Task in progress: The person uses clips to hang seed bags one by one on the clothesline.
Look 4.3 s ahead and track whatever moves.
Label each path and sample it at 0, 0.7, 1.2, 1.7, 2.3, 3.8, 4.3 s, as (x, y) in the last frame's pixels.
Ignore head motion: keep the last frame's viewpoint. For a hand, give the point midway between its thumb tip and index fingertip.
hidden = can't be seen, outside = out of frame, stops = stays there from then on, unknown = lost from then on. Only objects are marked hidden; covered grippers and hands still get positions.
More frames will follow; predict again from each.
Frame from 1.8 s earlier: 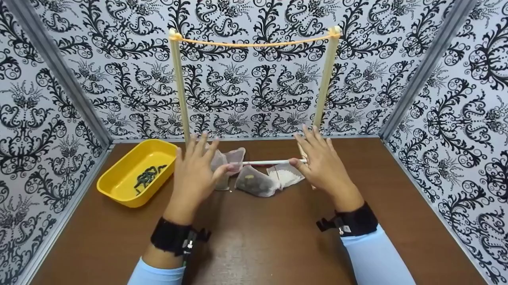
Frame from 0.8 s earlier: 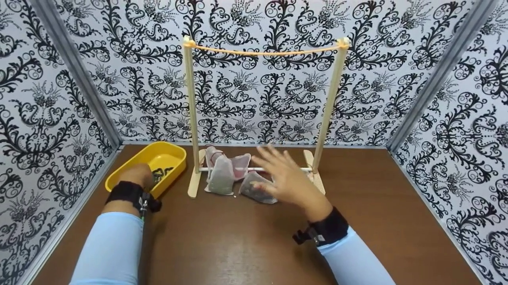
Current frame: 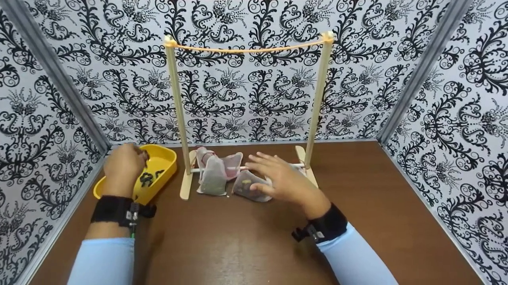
mesh bag of dark mixed seeds: (252, 187) (252, 187) (252, 187) (247, 178) (243, 177) (195, 84) (201, 88)
dark green clip: (145, 162) (251, 155) (262, 161) (278, 149) (277, 149) (213, 52) (212, 54)
left hand: (148, 158) (247, 152) (258, 159) (268, 196) (258, 198) (187, 66) (193, 66)
right hand: (250, 178) (267, 163) (269, 162) (286, 152) (285, 151) (212, 49) (208, 56)

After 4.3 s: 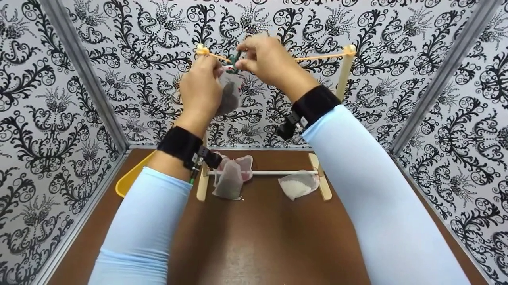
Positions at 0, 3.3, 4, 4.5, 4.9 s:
mesh bag of dark mixed seeds: (229, 93) (238, 111) stops
dark green clip: (234, 62) (234, 83) stops
dark green clip: hidden hidden (212, 149) (254, 159) (271, 169)
left hand: (221, 73) (170, 172) (217, 152) (257, 156) (272, 159)
right hand: (237, 64) (330, 195) (330, 195) (329, 191) (299, 167)

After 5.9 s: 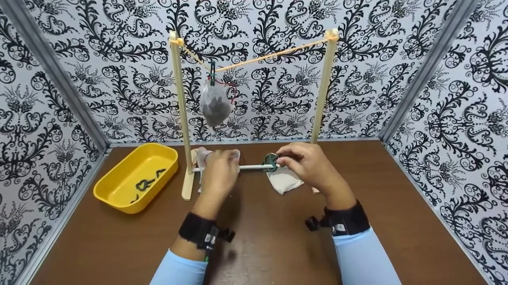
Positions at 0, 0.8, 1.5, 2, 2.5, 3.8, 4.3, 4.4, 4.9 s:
mesh bag of green seeds: (202, 180) (220, 178) (199, 144) (194, 99) (195, 92) (197, 116) (198, 109) (197, 106) (203, 99)
dark green clip: (271, 162) (276, 158) (281, 155) (269, 104) (213, 54) (206, 84) (204, 77) (203, 73) (207, 66)
left hand: (237, 158) (217, 161) (194, 125) (184, 71) (189, 65) (192, 90) (189, 82) (189, 77) (193, 69)
right hand: (278, 162) (284, 159) (288, 157) (277, 106) (220, 48) (247, 87) (236, 84) (220, 75) (212, 66)

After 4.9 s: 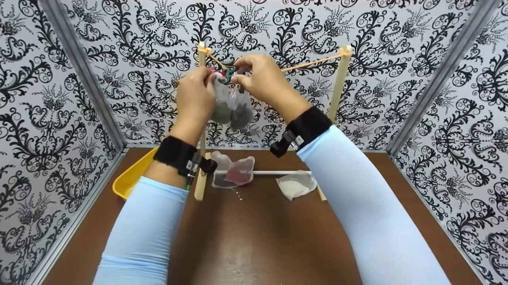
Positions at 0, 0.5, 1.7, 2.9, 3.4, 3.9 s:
dark green clip: (227, 74) (234, 68) (235, 84) stops
left hand: (216, 77) (220, 75) (221, 97) unknown
right hand: (234, 75) (242, 69) (300, 110) (326, 188) stops

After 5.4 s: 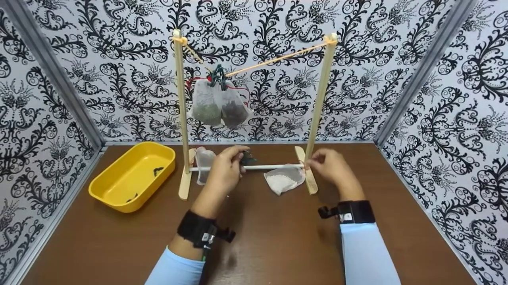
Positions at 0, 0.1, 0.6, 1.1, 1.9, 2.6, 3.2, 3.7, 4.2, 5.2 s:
mesh bag of red seeds: (229, 166) (229, 166) (229, 166) (229, 166) (240, 171) (245, 172) (255, 169) (250, 132) (244, 99) (247, 95)
dark green clip: (247, 159) (250, 160) (260, 168) (266, 162) (270, 160) (274, 157) (277, 156) (278, 155) (276, 90) (248, 74)
left hand: (247, 154) (249, 154) (261, 160) (238, 162) (229, 174) (238, 172) (250, 158) (245, 122) (243, 92) (244, 87)
right hand: (310, 165) (300, 158) (265, 168) (274, 164) (278, 162) (282, 161) (287, 158) (287, 157) (285, 92) (248, 73)

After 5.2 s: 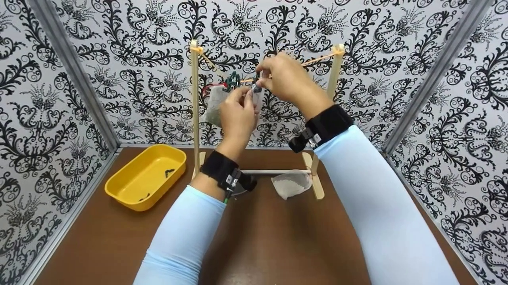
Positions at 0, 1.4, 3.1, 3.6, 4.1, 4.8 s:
mesh bag of red seeds: (257, 101) (256, 112) stops
dark green clip: (169, 173) (169, 173) hidden hidden (188, 147) (235, 161)
left hand: (254, 94) (236, 165) unknown
right hand: (258, 81) (317, 173) (320, 189) stops

